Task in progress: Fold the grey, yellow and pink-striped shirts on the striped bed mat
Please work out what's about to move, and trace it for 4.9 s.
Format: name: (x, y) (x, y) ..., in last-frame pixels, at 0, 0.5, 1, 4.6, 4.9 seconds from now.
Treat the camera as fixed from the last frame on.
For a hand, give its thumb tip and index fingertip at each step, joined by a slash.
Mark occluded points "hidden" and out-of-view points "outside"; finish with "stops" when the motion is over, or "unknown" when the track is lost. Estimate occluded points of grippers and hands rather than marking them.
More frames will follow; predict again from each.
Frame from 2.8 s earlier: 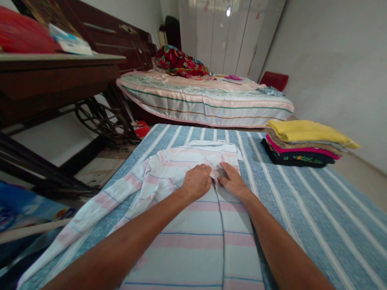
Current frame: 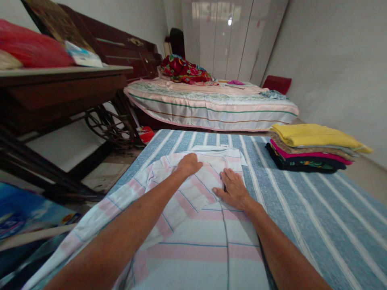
pink-striped long-sleeve shirt: (190, 222) (193, 224) (189, 230) (193, 239) (192, 237)
left hand: (201, 165)/(196, 165) (198, 169)/(192, 173) (164, 200)/(159, 199) (196, 215)/(196, 217) (196, 215)/(195, 220)
right hand: (214, 190)/(220, 174) (214, 190)/(221, 174) (215, 190)/(221, 175) (213, 170)/(208, 161) (212, 170)/(203, 165)

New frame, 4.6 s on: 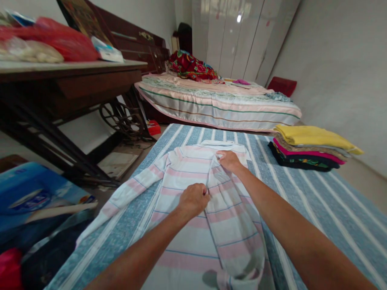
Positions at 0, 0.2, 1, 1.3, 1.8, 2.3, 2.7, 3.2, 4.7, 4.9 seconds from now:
pink-striped long-sleeve shirt: (203, 216) (202, 214) (201, 217) (199, 214) (198, 208) (203, 217) (205, 222) (209, 232) (213, 234) (211, 230)
right hand: (220, 161)/(216, 154) (219, 161)/(211, 157) (224, 158)/(220, 154) (226, 157)/(222, 152) (219, 158)/(217, 160) (231, 268)/(228, 251) outside/(242, 276) (269, 285)/(268, 279) outside outside

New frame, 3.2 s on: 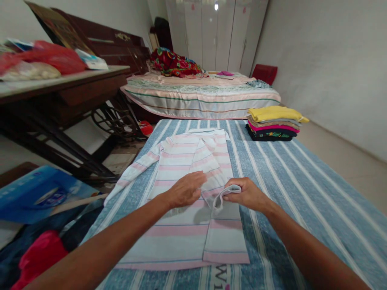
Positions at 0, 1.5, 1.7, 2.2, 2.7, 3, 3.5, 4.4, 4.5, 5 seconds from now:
left hand: (199, 190)/(207, 180) (189, 176)/(191, 177) (187, 176)/(188, 178) (200, 173)/(202, 167) (217, 184)/(215, 171) (223, 192)/(220, 177) (217, 208)/(219, 193) (204, 232)/(213, 229) (203, 232)/(213, 227) (205, 229)/(211, 227)
right hand: (224, 199)/(225, 198) (233, 217)/(228, 216) (229, 227)/(223, 225) (225, 235)/(224, 245) (224, 235)/(222, 244) (225, 237)/(224, 246) (224, 229)/(219, 231) (224, 227)/(221, 227) (225, 231)/(221, 228) (229, 226)/(225, 227)

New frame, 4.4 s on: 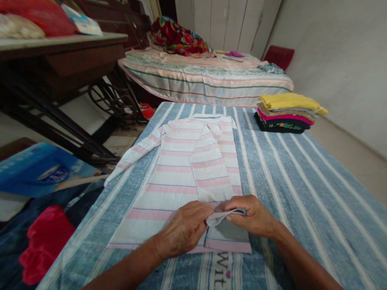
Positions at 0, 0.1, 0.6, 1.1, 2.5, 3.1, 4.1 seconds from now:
left hand: (206, 220)/(215, 218) (205, 220)/(216, 215) (207, 217)/(213, 216) (207, 208)/(210, 211) (206, 231)/(213, 236) (211, 241)/(209, 247) (206, 232)/(205, 203)
right hand: (227, 217)/(223, 216) (228, 220)/(224, 217) (232, 216)/(228, 217) (230, 207)/(230, 212) unknown

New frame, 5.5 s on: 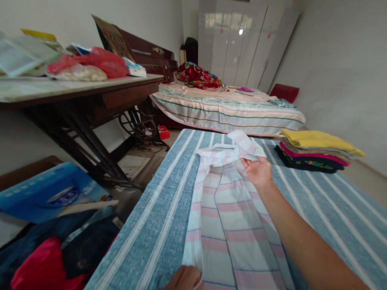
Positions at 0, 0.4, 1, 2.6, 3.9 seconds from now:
pink-striped long-sleeve shirt: (230, 209) (237, 209) (240, 212) (242, 221) (237, 206)
right hand: (256, 154)/(254, 150) (262, 142)/(259, 140) (274, 157)/(271, 155) (285, 185)/(284, 180) (225, 189)/(223, 187)

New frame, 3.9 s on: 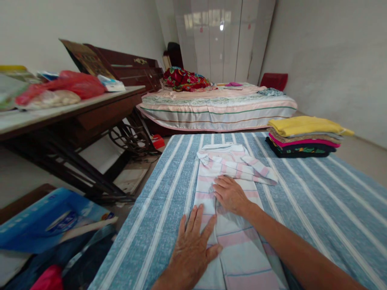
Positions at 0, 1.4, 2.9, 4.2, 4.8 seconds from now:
pink-striped long-sleeve shirt: (229, 209) (225, 189) stops
left hand: (215, 247)/(216, 220) (213, 175)/(210, 168) (213, 175)/(207, 165) (203, 161)/(204, 157) (206, 162)/(209, 156)
right hand: (215, 193)/(214, 191) (204, 154)/(201, 151) (197, 147)/(199, 149) (250, 166)/(252, 165) unknown

